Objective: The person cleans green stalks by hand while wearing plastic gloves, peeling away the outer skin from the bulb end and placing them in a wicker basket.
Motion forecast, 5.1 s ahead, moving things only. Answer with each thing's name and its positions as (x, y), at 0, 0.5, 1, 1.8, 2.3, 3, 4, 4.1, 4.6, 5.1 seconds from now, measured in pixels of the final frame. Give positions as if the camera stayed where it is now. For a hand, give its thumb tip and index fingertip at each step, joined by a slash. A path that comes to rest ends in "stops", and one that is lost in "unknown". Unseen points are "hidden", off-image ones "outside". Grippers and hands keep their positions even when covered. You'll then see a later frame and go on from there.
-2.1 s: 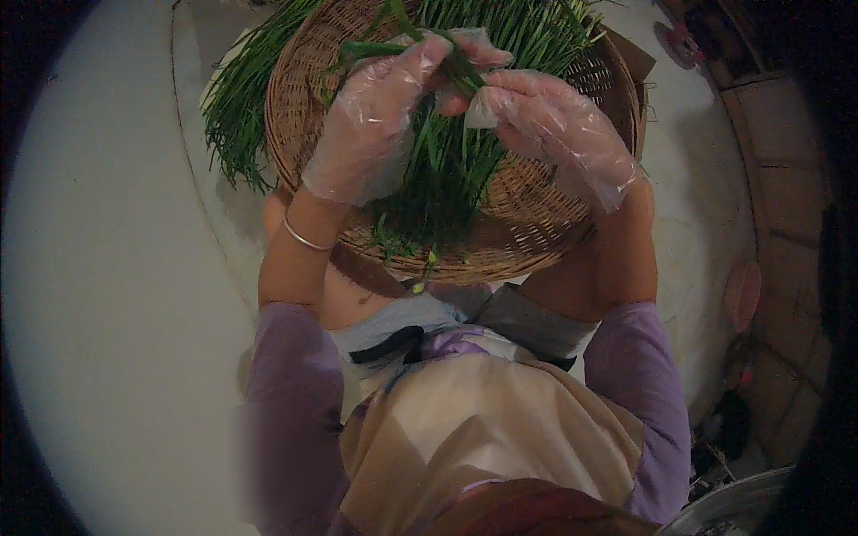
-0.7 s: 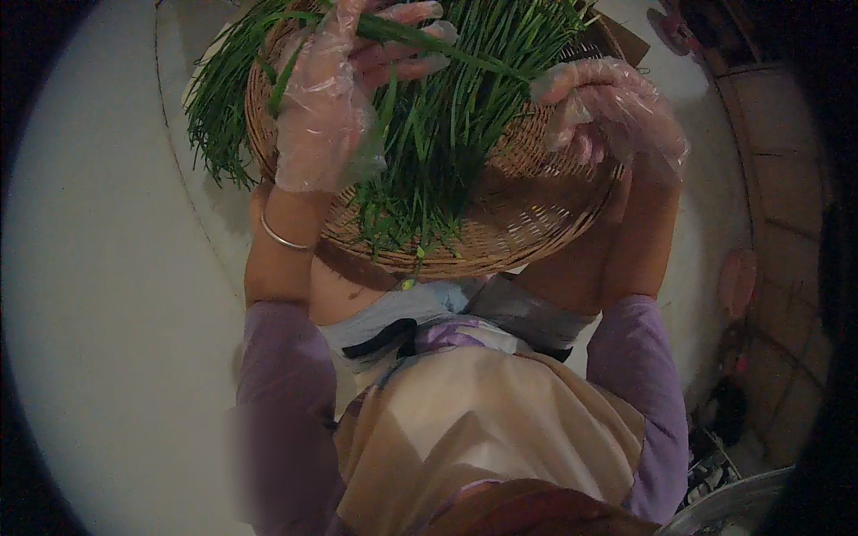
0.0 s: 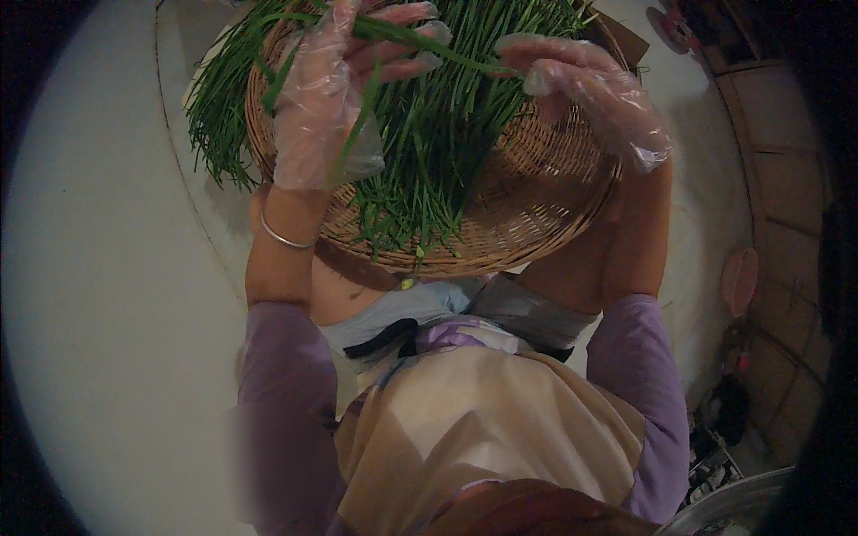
green stalk with long flat leaves: (378, 28) (379, 26) (370, 19) (372, 17) (352, 35) (373, 105) (384, 100) (399, 99) (341, 49) hidden
left hand: outside outside outside outside (325, 7)/outside (459, 186)/(479, 154) (369, 65)/(335, 76) (373, 68)/(345, 76) (302, 25)/(310, 18) unknown
right hand: (546, 69)/(511, 52) (538, 76)/(511, 77) (616, 48)/(610, 24) (402, 144)/(394, 136) (430, 137)/(422, 132) (603, 5)/outside (729, 463)/(753, 471) (736, 459)/(760, 465) (766, 351)/(799, 330) (714, 88)/(709, 48)

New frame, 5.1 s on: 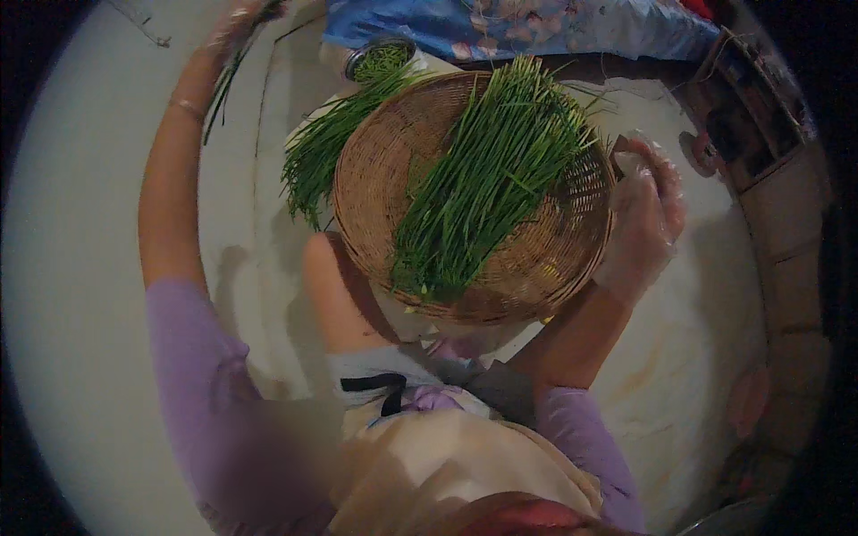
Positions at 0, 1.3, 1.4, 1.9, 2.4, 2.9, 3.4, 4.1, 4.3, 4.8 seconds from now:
green stalk with pale bulb end: hidden (402, 36) (406, 40) (454, 98) (458, 159) (462, 183) (458, 187) stops
left hand: outside outside outside (439, 36)/(455, 42) (472, 139)/(475, 146) (481, 165)/(485, 173) (476, 157)/(488, 181) (477, 159)/(487, 181) (480, 162)/(490, 177) (481, 166)/(485, 168)
right hand: (638, 169)/(638, 139) (576, 138)/(566, 131) (556, 128)/(541, 122) (473, 127)/(443, 141) (504, 120)/(489, 108) (492, 135)/(484, 134) (504, 128)/(486, 125) (496, 128)/(475, 136) (496, 128)/(477, 132) (497, 128)/(480, 128)

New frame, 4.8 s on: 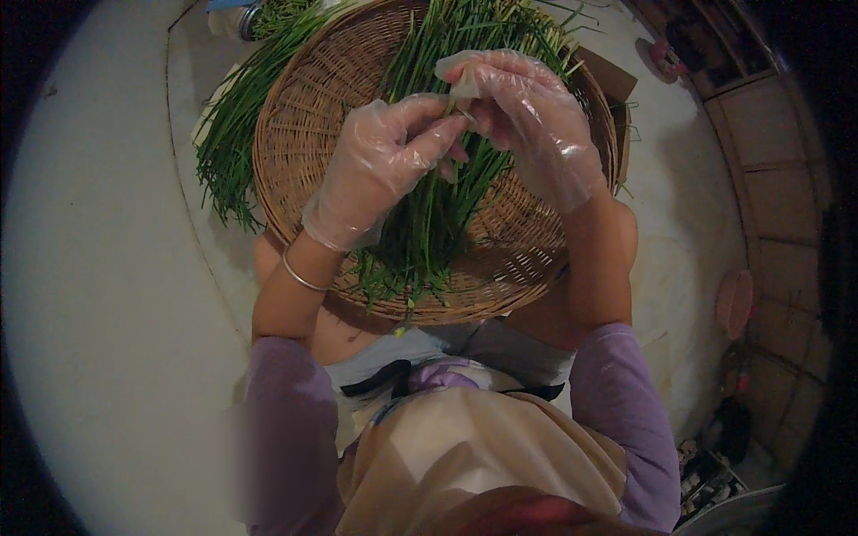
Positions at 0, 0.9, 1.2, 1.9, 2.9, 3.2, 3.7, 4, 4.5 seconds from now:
green stalk with pale bulb end: (434, 174) (437, 169) (436, 169) (435, 174) (438, 176) (444, 181) (450, 176) (450, 175) (472, 148)
left hand: (458, 128)/(461, 126) (456, 121)/(460, 119) (456, 120)/(460, 121) (457, 123)/(448, 117) (459, 129)/(453, 117) (463, 139)/(455, 131) (470, 138)/(466, 131) (466, 132)/(467, 128) (472, 157)/(481, 155)
right hand: (484, 75)/(450, 73) (485, 81)/(456, 75) (485, 79)/(458, 75) (487, 82)/(458, 77) (494, 65)/(465, 78) (489, 70)/(474, 84) (516, 56)/(492, 70) (501, 54)/(486, 66) (516, 49)/(499, 54)

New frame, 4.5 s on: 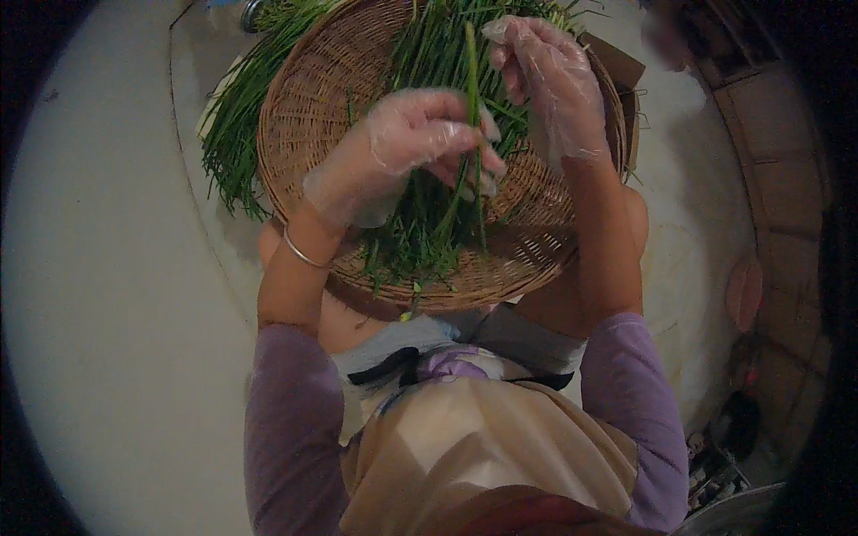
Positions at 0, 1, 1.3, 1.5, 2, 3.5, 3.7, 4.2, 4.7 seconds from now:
green stalk with pale bulb end: (476, 127) (382, 70) (387, 72) (383, 71) (387, 68) (444, 55) (445, 54) (452, 37) (345, 68)
left hand: (475, 135)/(486, 135) (322, 57)/(360, 35) (348, 27)/(375, 22) (348, 26)/(368, 21) (356, 27)/(366, 26) (331, 143)/(338, 107) (397, 192)/(406, 153) (350, 104)/(380, 89) (324, 30)/(389, 9)
right hand: (518, 27)/(501, 34) (451, 96)/(412, 133) (446, 85)/(418, 92) (498, 49)/(469, 41) (452, 123)/(439, 120) (459, 88)/(436, 90) (460, 81)/(441, 80) (480, 69)/(443, 66) (454, 136)/(424, 135)

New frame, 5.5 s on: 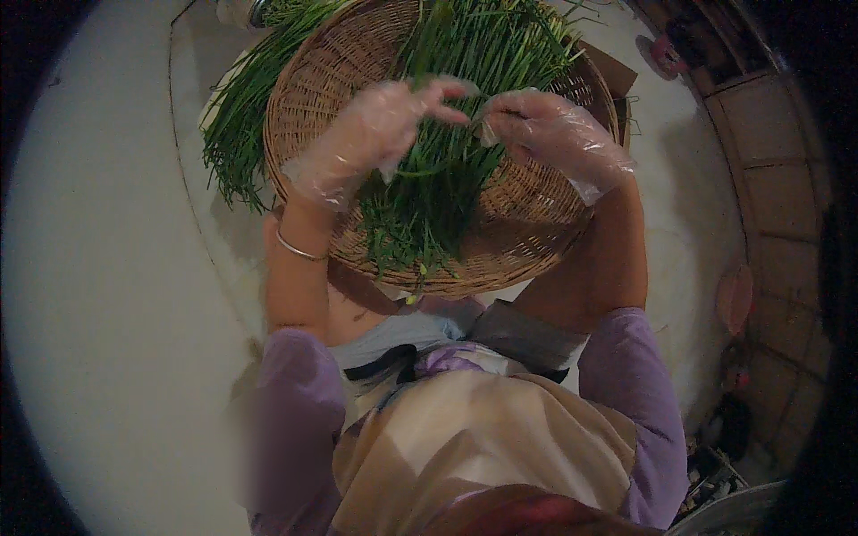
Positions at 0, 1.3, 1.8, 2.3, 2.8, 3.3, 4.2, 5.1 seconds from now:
green stalk with pale bulb end: (413, 100) (413, 104) (395, 96) (418, 111) (419, 112) (420, 115) (417, 102) hidden
left hand: (407, 125)/(456, 85) (414, 114)/(428, 119) (385, 116)/(410, 118) (430, 131)/(429, 133) (439, 128)/(433, 144) (450, 140)/(436, 156) (433, 153)/(423, 146) (313, 11)/outside
right hand: (494, 121)/(487, 132) (566, 114)/(525, 114) (558, 144)/(532, 141) (489, 111)/(475, 111) (495, 116)/(481, 122) (502, 121)/(485, 119) (650, 66)/(666, 48) (633, 62)/(632, 55)

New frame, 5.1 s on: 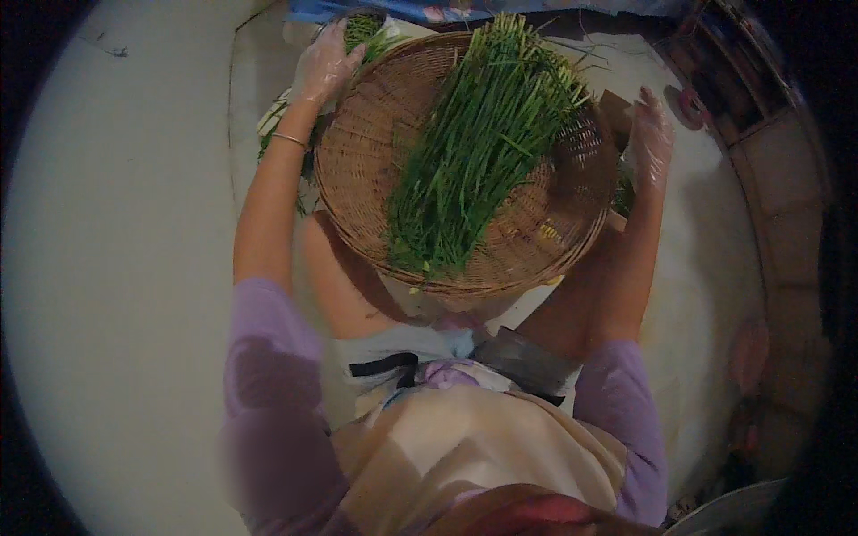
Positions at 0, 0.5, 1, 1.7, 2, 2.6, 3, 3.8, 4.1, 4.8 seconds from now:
green stalk with bent side leaf: hidden (454, 76) (428, 51) (382, 62) (440, 53) (458, 112) (454, 121) (438, 119) (437, 127) (452, 135)
left hand: (363, 47)/(343, 24) (469, 48)/(457, 50) outside unknown
right hand: (637, 102)/(638, 96) (630, 116)/(627, 97) (624, 100)/(627, 94) (580, 91)/(577, 76) (498, 96)/(476, 76) (465, 154)/(447, 153) (506, 99)/(490, 75) (542, 68)/(500, 87) (503, 98)/(489, 98) (548, 79)/(519, 75)

